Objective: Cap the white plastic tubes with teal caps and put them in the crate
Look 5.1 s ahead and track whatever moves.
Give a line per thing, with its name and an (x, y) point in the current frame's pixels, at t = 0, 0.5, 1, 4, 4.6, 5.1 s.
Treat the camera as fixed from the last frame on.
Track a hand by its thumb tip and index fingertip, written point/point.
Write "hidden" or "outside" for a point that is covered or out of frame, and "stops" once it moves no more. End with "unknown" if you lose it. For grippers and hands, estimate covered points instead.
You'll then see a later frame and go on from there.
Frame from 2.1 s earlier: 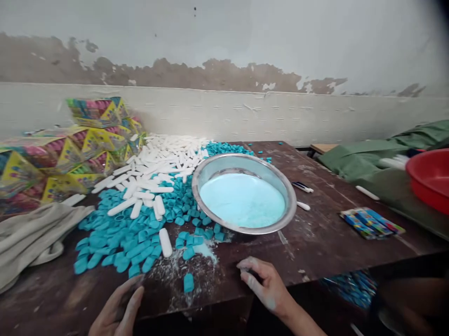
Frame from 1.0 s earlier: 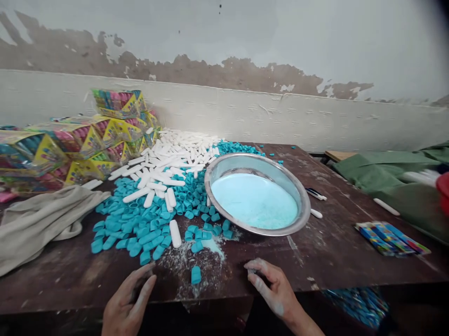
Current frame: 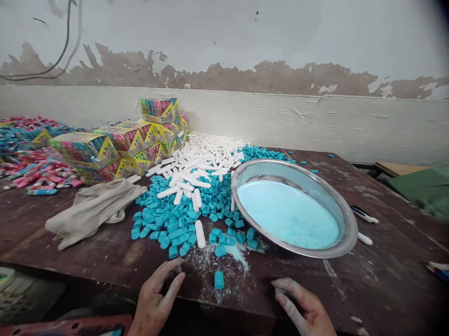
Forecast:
white plastic tube: hidden (205, 184) (205, 222) (276, 214) (276, 209) (229, 215)
left hand: (180, 274)/(182, 262) (199, 187)/(208, 181) (210, 224)/(211, 220) (203, 245)/(206, 232) (272, 210)/(284, 212) (236, 218)/(236, 221)
right hand: (278, 296)/(272, 287) (278, 296)/(272, 287) (273, 292)/(266, 283) (284, 218)/(281, 217) (299, 225)/(291, 218) (305, 223)/(293, 213)

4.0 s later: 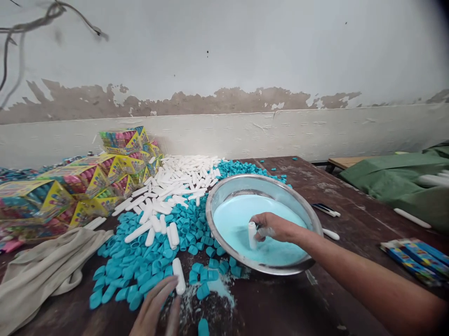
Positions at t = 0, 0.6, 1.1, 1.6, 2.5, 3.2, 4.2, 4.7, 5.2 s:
white plastic tube: (253, 234) (251, 229) (201, 252) (185, 274) (156, 315) (173, 306) (190, 325) (199, 322) (151, 324)
teal cap: hidden hidden hidden hidden hidden (185, 300) (201, 310) (209, 310) (158, 304)
left hand: (176, 297)/(179, 277) (247, 231)/(259, 230) (207, 256)/(210, 256) unknown
right hand: (260, 237)/(257, 236) (275, 240)/(267, 234) (277, 240)/(265, 231) (340, 312)/(339, 331) (198, 283)/(196, 281) (195, 318)/(186, 312) (205, 308)/(205, 311) (218, 313)/(211, 318) unknown

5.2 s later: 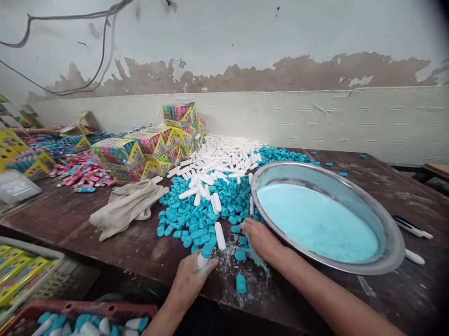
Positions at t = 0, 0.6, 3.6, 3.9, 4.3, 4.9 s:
white plastic tube: (202, 261) (225, 263) hidden hidden hidden hidden
teal cap: (207, 250) (230, 253) hidden hidden hidden hidden
white plastic tube: hidden hidden (220, 201) (227, 224) (218, 260) (210, 264)
teal cap: (241, 283) (241, 283) (241, 283) (241, 283) (241, 283) (237, 253)
left hand: (216, 258)/(211, 266) (237, 262)/(236, 266) (218, 206)/(219, 204) (232, 230)/(234, 231) (225, 268)/(228, 264) (219, 272)/(223, 270)

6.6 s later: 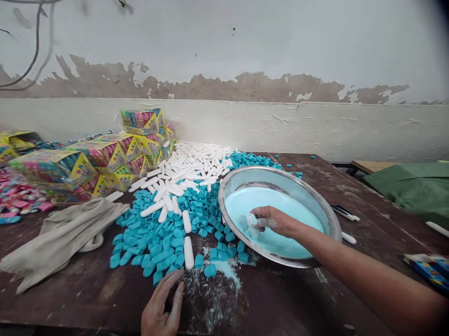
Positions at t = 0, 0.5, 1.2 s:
right hand: (255, 225)/(251, 227) (260, 232)/(255, 237) (258, 231)/(253, 235)

